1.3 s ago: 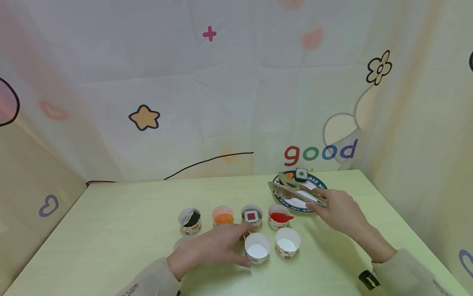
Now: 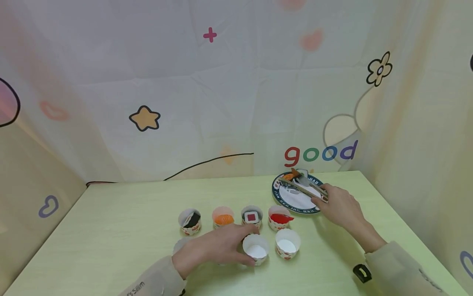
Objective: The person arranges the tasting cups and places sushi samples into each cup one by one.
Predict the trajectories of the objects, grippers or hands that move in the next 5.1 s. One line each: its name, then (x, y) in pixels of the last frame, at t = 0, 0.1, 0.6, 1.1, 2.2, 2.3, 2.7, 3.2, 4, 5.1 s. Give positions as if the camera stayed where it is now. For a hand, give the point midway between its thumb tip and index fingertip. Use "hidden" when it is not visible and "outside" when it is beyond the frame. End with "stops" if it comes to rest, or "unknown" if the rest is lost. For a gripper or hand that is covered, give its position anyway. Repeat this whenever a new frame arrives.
metal serving tongs: (305, 187) (305, 187) (303, 186) (301, 186) (305, 188) (306, 189) (306, 190) (302, 193) (303, 204) (298, 223)
orange-topped seaweed sushi: (289, 178) (289, 178) (289, 178) (289, 178) (291, 180) (290, 180) (288, 180) (282, 182) (277, 191) (265, 217)
right hand: (313, 192) (313, 191) (310, 193) (308, 194) (314, 195) (314, 196) (313, 197) (310, 199) (311, 207) (306, 225)

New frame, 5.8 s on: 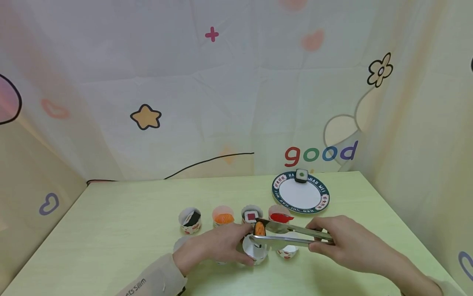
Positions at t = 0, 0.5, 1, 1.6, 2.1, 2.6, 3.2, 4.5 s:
metal serving tongs: (293, 235) (292, 239) (291, 242) (292, 242) (293, 241) (299, 231) (305, 219) (314, 193)
orange-topped seaweed sushi: (259, 231) (258, 238) (257, 240) (255, 246) stops
left hand: (258, 243) (257, 243) (258, 243) (259, 243) (259, 244) (259, 243) (262, 242) (276, 239)
right hand: (303, 237) (302, 242) (302, 244) (302, 244) (303, 243) (307, 233) (312, 222) (322, 200)

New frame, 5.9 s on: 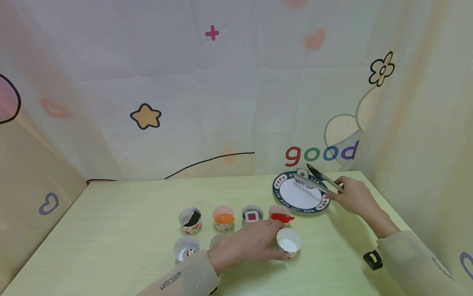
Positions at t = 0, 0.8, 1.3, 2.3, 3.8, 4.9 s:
metal serving tongs: (321, 182) (319, 181) (320, 183) (323, 188) (326, 202) (332, 218)
green-centered maki roll: (302, 174) (302, 174) (302, 176) (302, 179) (293, 196) (293, 216)
right hand: (327, 187) (325, 187) (326, 189) (330, 193) (332, 205) (341, 219)

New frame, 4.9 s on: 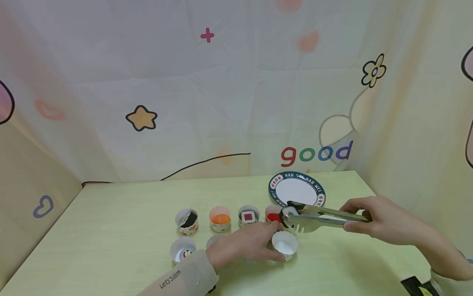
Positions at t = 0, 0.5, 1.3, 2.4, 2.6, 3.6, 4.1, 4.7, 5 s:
metal serving tongs: (327, 217) (327, 225) (324, 234) (323, 235) (324, 234) (333, 211) (342, 200) (356, 201) (361, 204)
green-centered maki roll: (289, 215) (289, 226) (286, 239) (285, 245) stops
left hand: (284, 238) (282, 240) (283, 242) (282, 241) (283, 241) (280, 236) (272, 232) (265, 231) (263, 232)
right hand: (336, 218) (338, 223) (336, 231) (333, 231) (334, 229) (340, 212) (346, 205) (361, 206) (366, 210)

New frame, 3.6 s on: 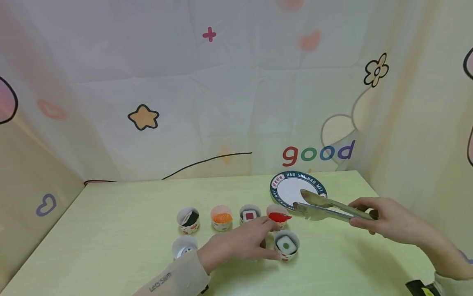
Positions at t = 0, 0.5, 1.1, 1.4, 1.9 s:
metal serving tongs: (335, 210) (343, 200) (358, 201) (363, 204) hidden
left hand: (281, 235) (273, 231) (267, 231) (264, 231) unknown
right hand: (342, 212) (348, 204) (362, 206) (368, 210) unknown

